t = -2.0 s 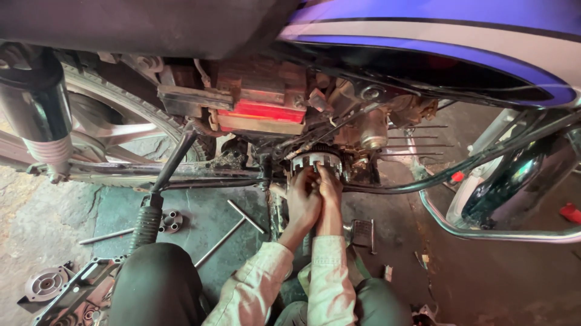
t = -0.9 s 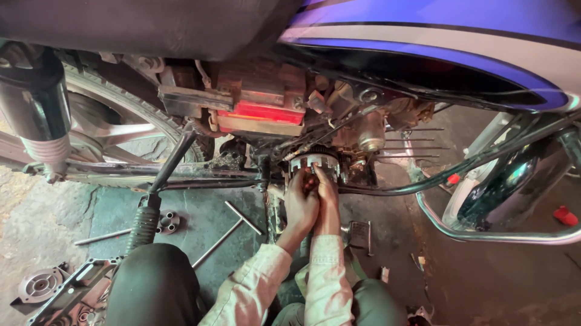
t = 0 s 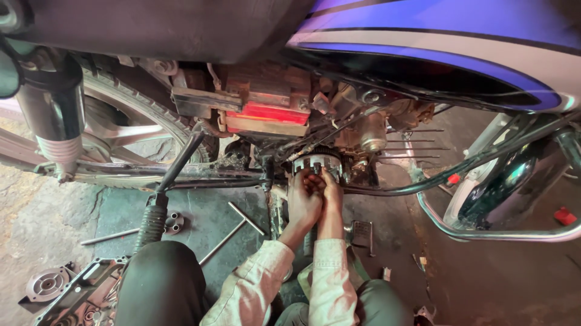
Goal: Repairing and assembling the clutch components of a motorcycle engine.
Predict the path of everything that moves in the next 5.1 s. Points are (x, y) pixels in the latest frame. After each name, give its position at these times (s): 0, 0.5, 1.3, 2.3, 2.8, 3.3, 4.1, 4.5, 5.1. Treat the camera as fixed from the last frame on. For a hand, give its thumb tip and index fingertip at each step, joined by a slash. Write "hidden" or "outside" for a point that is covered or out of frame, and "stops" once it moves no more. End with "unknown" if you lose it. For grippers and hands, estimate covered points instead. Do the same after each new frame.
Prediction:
round clutch plate pack: hidden hidden (259, 296) (321, 223) (323, 176) (321, 174) (317, 174) stops
left hand: (314, 190)/(309, 171) (314, 192)/(309, 171) (260, 294)/(244, 284) (321, 243)/(326, 226) (303, 182)/(305, 167) (301, 178)/(297, 171) (302, 182)/(295, 170) (304, 184)/(292, 168) (309, 178)/(291, 173)
right hand: (325, 169)/(319, 170) (322, 168)/(319, 171) (264, 293)/(274, 289) (329, 230)/(311, 218) (312, 187)/(342, 178) (309, 183)/(340, 171) (308, 181)/(340, 169) (308, 183)/(339, 171) (317, 181)/(335, 172)

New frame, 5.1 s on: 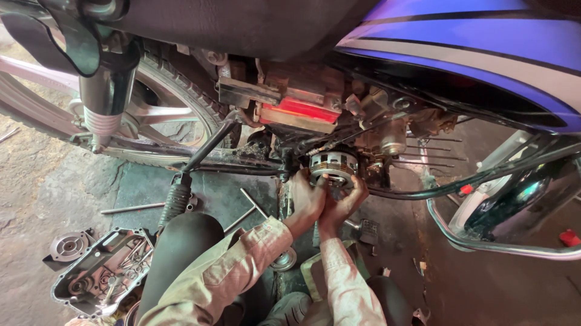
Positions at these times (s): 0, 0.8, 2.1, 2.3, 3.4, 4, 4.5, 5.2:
left hand: (325, 179)/(307, 172) (324, 177)/(311, 150) (315, 176)/(314, 170) (315, 176)/(315, 169) (315, 175)/(310, 173) (318, 179)/(312, 169) (314, 178)/(308, 177) (318, 173)/(312, 172)
right hand: (333, 183)/(352, 176) (353, 187)/(347, 186) (340, 184)/(342, 185) (332, 185)/(342, 186) (335, 183)/(341, 188) (333, 183)/(339, 187) (336, 182)/(344, 188) (334, 182)/(343, 190)

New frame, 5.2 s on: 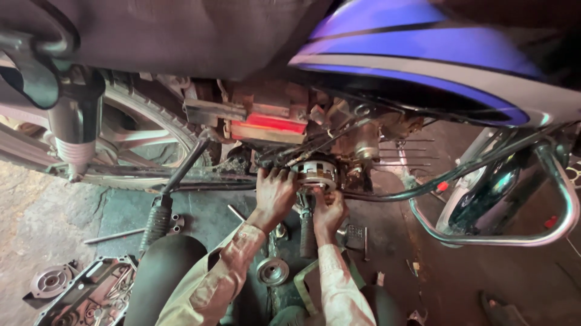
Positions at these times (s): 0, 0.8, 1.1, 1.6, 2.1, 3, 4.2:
round clutch plate pack: (317, 180) (318, 183) (327, 196) (335, 207) (326, 193) (318, 182) (321, 181)
left hand: (300, 180)/(293, 180) (301, 193)/(293, 190) (309, 209)/(305, 192) (316, 220)/(327, 198) (316, 208)/(314, 188) (296, 190)/(298, 167) (307, 183)/(301, 163)
right hand: (317, 188)/(326, 195) (321, 189)/(327, 196) (325, 201)/(329, 197) (314, 206)/(326, 188) (324, 197)/(327, 189) (322, 187)/(331, 184) (320, 189)/(326, 185)

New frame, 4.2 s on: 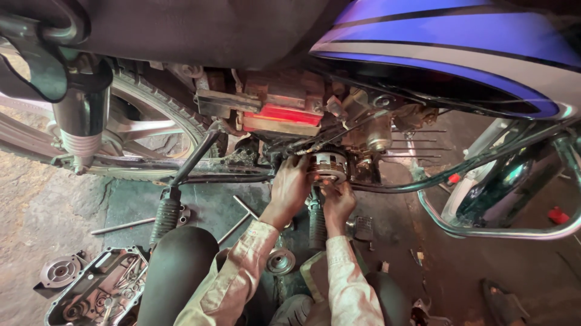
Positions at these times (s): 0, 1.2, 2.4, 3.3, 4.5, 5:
left hand: (313, 175)/(307, 154) (314, 180)/(305, 152) (311, 179)/(300, 179) (312, 184)/(300, 169) (312, 183)/(305, 154) (311, 186)/(310, 157)
right hand: (326, 180)/(332, 176) (327, 178)/(336, 176) (330, 182)/(346, 175) (327, 181)/(344, 176) (312, 187)/(337, 182) (312, 183)/(335, 175)

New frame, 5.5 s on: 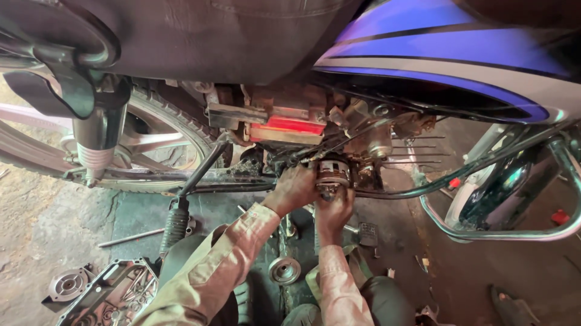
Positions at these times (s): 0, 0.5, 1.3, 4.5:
T-handle socket wrench: (242, 210) (242, 210) (242, 210) (337, 256)
left hand: (315, 188)/(311, 174) (310, 186)/(310, 174) (305, 182)/(307, 181) (328, 164)/(334, 171)
right hand: (318, 187)/(336, 181) (314, 186)/(339, 180) (254, 240)/(255, 239) unknown

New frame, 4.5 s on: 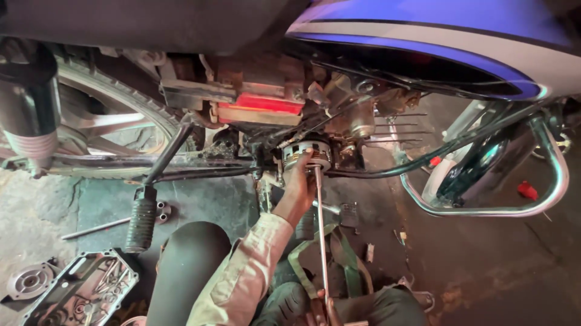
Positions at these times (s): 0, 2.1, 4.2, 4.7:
T-handle socket wrench: (322, 245) (317, 257) (310, 262) (307, 258)
left hand: (310, 151)/(316, 157) (317, 191)/(315, 208) (304, 190)/(309, 204) (301, 187)/(306, 203)

